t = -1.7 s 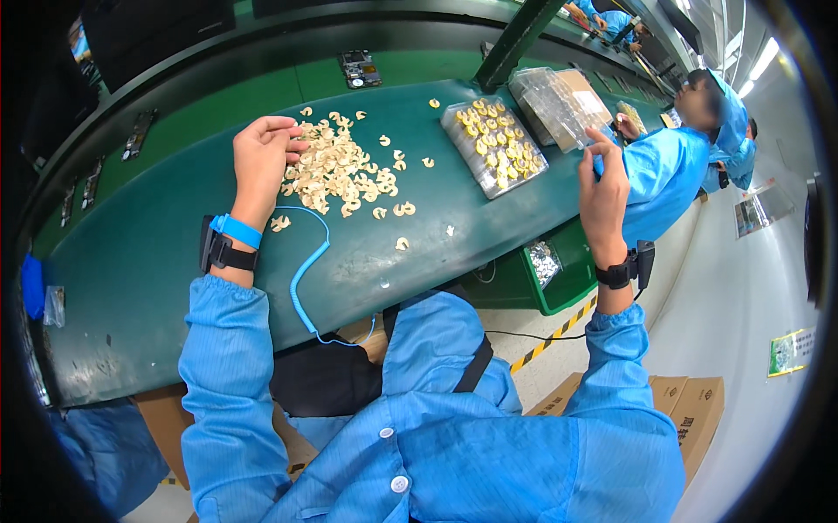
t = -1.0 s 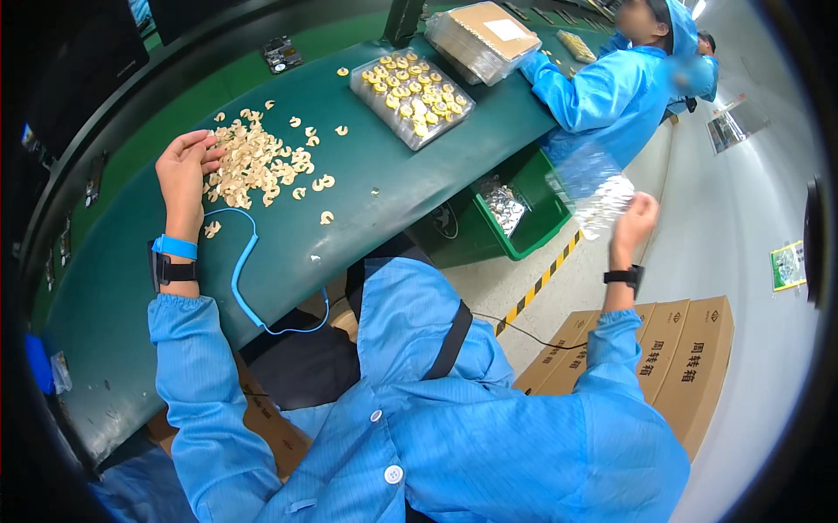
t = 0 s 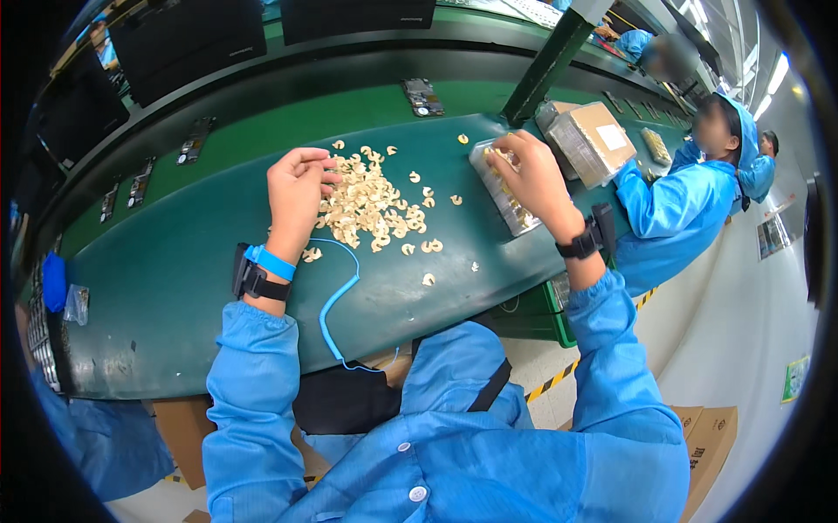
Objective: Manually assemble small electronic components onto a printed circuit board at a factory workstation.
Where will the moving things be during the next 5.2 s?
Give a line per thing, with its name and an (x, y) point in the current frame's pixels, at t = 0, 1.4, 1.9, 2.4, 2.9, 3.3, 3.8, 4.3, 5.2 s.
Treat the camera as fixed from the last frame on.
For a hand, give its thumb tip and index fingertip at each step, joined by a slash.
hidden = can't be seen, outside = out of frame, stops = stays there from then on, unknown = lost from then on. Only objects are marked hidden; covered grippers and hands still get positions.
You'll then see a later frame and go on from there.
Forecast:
yellow-rimmed coin battery: (495, 153) (338, 162) (313, 161) (342, 159) (314, 156) (332, 163) (335, 156) (333, 159) (341, 157)
left hand: (317, 161)/(326, 156) (322, 166)/(330, 160) (304, 162)/(304, 154) (336, 160)/(336, 157) (303, 160)/(304, 151) (319, 166)/(321, 157) (324, 161)/(323, 150) (322, 164)/(322, 159) (335, 158)/(343, 155)
right hand: (494, 159)/(500, 151) (344, 162)/(352, 157) (331, 175)/(338, 163) (349, 170)/(347, 164) (332, 168)/(333, 162) (344, 172)/(349, 166) (345, 167)/(350, 164) (340, 172)/(352, 173) (352, 169)/(355, 168)

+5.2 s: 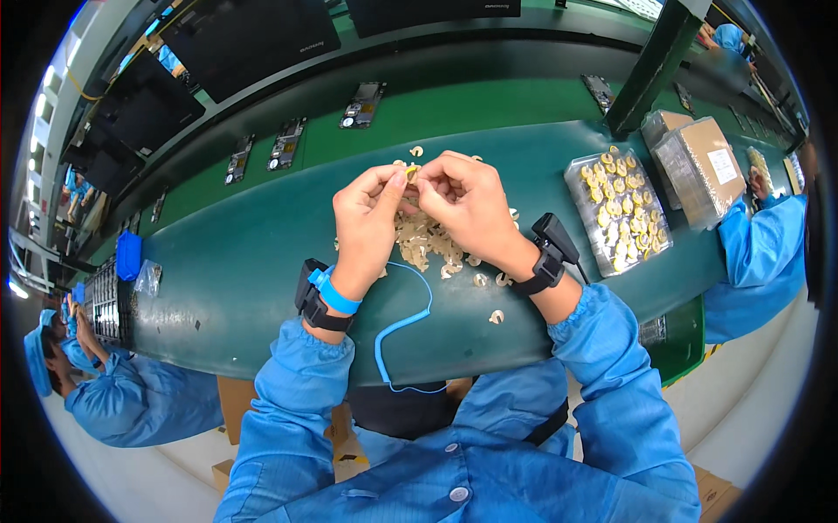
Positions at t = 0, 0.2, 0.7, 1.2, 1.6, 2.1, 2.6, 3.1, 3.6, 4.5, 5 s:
yellow-rimmed coin battery: (410, 173) (408, 176) (386, 170) (422, 167) (411, 175) (412, 174) (455, 129) (451, 135) (459, 127) (417, 191) (420, 189)
black circuit board: (363, 105) (363, 105) (363, 105) (363, 105) (363, 105) (363, 105) (363, 105) (435, 87) (416, 109) (372, 164) (377, 175)
left hand: (403, 174)/(413, 169) (394, 174)/(407, 173) (376, 167)/(388, 167) (398, 174)/(411, 182) (407, 181)/(416, 182) (408, 187)/(415, 185) (387, 156)/(399, 146) (422, 114)/(399, 108) (376, 122)/(384, 126) (402, 187)/(417, 177) (405, 187)/(418, 172)
right hand: (422, 188)/(426, 186) (422, 191)/(424, 188) (430, 193)/(444, 195) (438, 173)/(439, 165) (425, 184)/(427, 174) (423, 180)/(427, 173) (460, 134)/(464, 138) (447, 163)/(461, 136) (455, 146)/(467, 130) (430, 191)/(431, 194) (429, 188)/(434, 192)

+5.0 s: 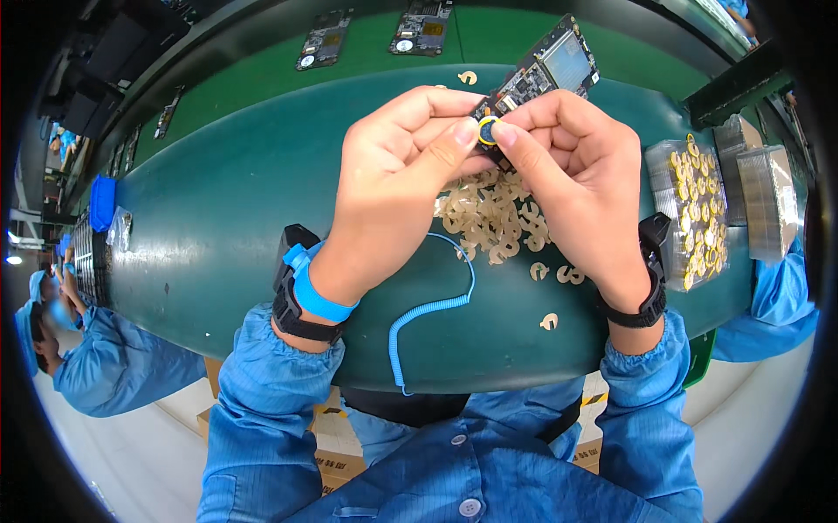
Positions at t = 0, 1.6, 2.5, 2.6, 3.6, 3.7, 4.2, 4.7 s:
yellow-rimmed coin battery: (488, 129) (465, 113) (463, 110) (464, 112) (467, 119) (472, 121) stops
black circuit board: (540, 85) (514, 74) (515, 78) (516, 80) (515, 69) (522, 73) stops
left hand: (469, 122)/(486, 103) (455, 115)/(465, 89) (450, 116)/(457, 85) (450, 116)/(457, 85) (452, 113)/(456, 72) (457, 115)/(461, 72) (461, 122)/(461, 79) (471, 127)/(473, 75)
right hand: (506, 131)/(509, 138) (503, 137)/(488, 108) (505, 136)/(482, 104) (505, 136)/(482, 104) (493, 124)/(506, 94) (492, 124)/(499, 83) (496, 119)/(501, 82) (499, 109)/(499, 83)

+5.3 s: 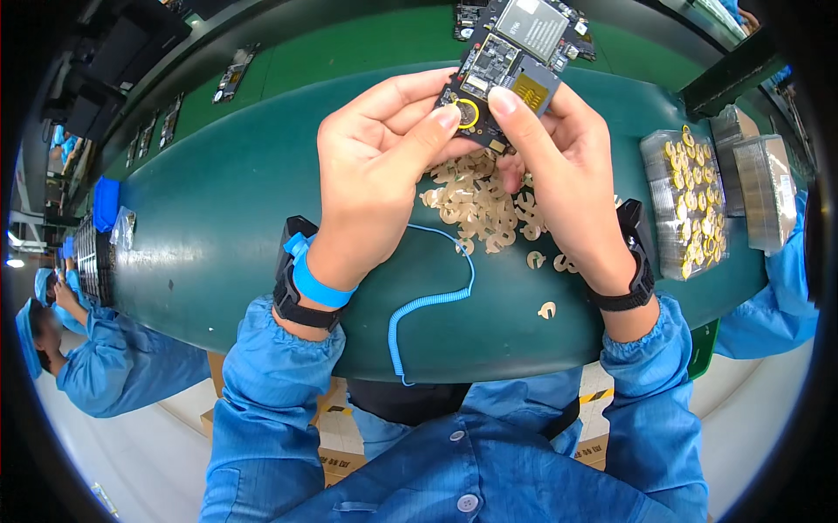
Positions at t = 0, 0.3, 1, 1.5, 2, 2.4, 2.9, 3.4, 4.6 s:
yellow-rimmed coin battery: (465, 114) (473, 118) (475, 121) (465, 114) (470, 117) (476, 119) (477, 120) (492, 119) (487, 108)
black circuit board: (508, 68) (519, 71) (516, 71) (506, 73) (508, 72) (514, 69) (514, 69) (525, 68) (523, 69)
right hand: (493, 103)/(486, 82) (491, 103)/(488, 81) (486, 106)/(487, 95) (508, 92)/(492, 97) (492, 101)/(488, 90) (496, 104)/(493, 90) (496, 103)/(492, 90) (498, 104)/(501, 84) (513, 96)/(506, 87)

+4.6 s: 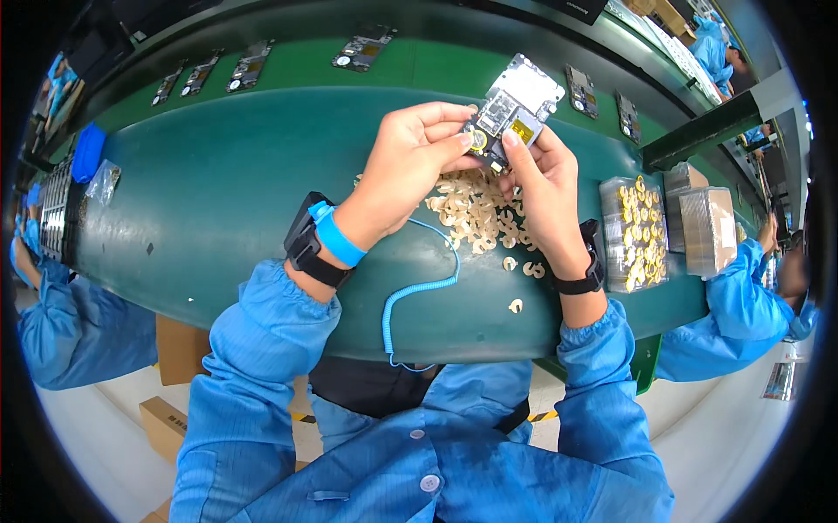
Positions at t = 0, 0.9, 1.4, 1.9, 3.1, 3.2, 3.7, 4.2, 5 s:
yellow-rimmed coin battery: (477, 140) (625, 103) stops
black circuit board: (512, 112) (656, 88) stops
black circuit board: (581, 92) (594, 95) (572, 69) (495, 101) (518, 123) (494, 99) (486, 108) (461, 108) (427, 85)
yellow-rimmed coin battery: hidden hidden hidden hidden (550, 152) (493, 140) (464, 158) (465, 147) (415, 111)
left hand: (470, 137)/(480, 117) (455, 138)/(467, 126) (455, 140)/(466, 131) (456, 131)/(466, 116) (494, 162)/(493, 148) (479, 145)/(481, 134) (452, 157)/(454, 153) (451, 147)/(449, 139) (407, 115)/(415, 111)
right hand: (506, 134)/(499, 126) (579, 95)/(605, 94) (588, 76)/(581, 71) (599, 177)/(608, 165) (570, 154)/(552, 151) (516, 139)/(499, 135) (473, 173)/(476, 163) (481, 163)/(488, 160) (475, 146)/(492, 147)

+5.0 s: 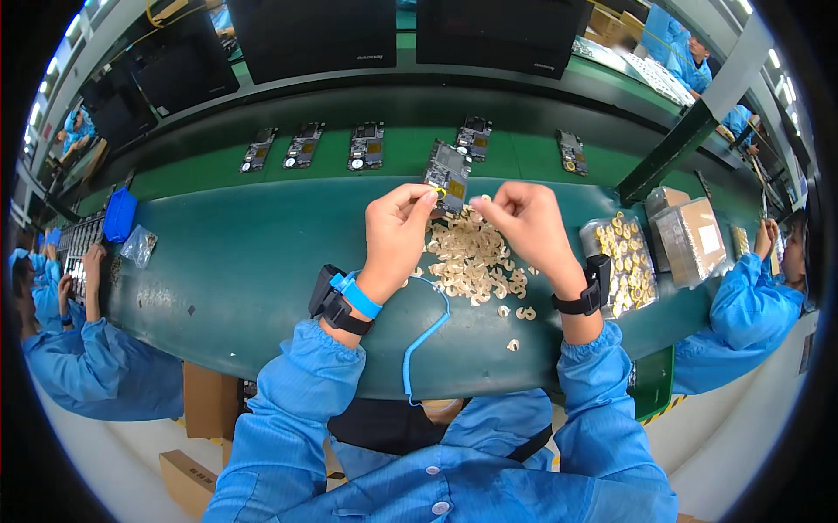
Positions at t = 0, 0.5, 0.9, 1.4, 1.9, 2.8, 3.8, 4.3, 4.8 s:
black circuit board: (446, 175) (473, 197) (475, 190) (483, 202) (486, 193) (485, 194) (484, 184) (481, 176) (474, 180)
yellow-rimmed coin battery: (439, 192) (461, 210) (462, 210) (480, 200) (464, 218) (461, 217) (459, 213) (453, 205) (446, 200)
left hand: (434, 196)/(439, 192) (450, 209)/(459, 211) (456, 213)/(462, 211) (459, 216)/(468, 195) (451, 210)/(461, 195) (462, 216)/(466, 194) (456, 209)/(460, 188) (455, 209)/(455, 185) (441, 197)/(447, 177)
right hand: (483, 213)/(496, 213) (481, 210)/(480, 200) (476, 214)/(477, 202) (488, 199)/(486, 202) (476, 219)/(479, 213) (474, 220)/(480, 218) (475, 224)/(472, 212) (475, 221)/(471, 209) (482, 198)/(491, 217)

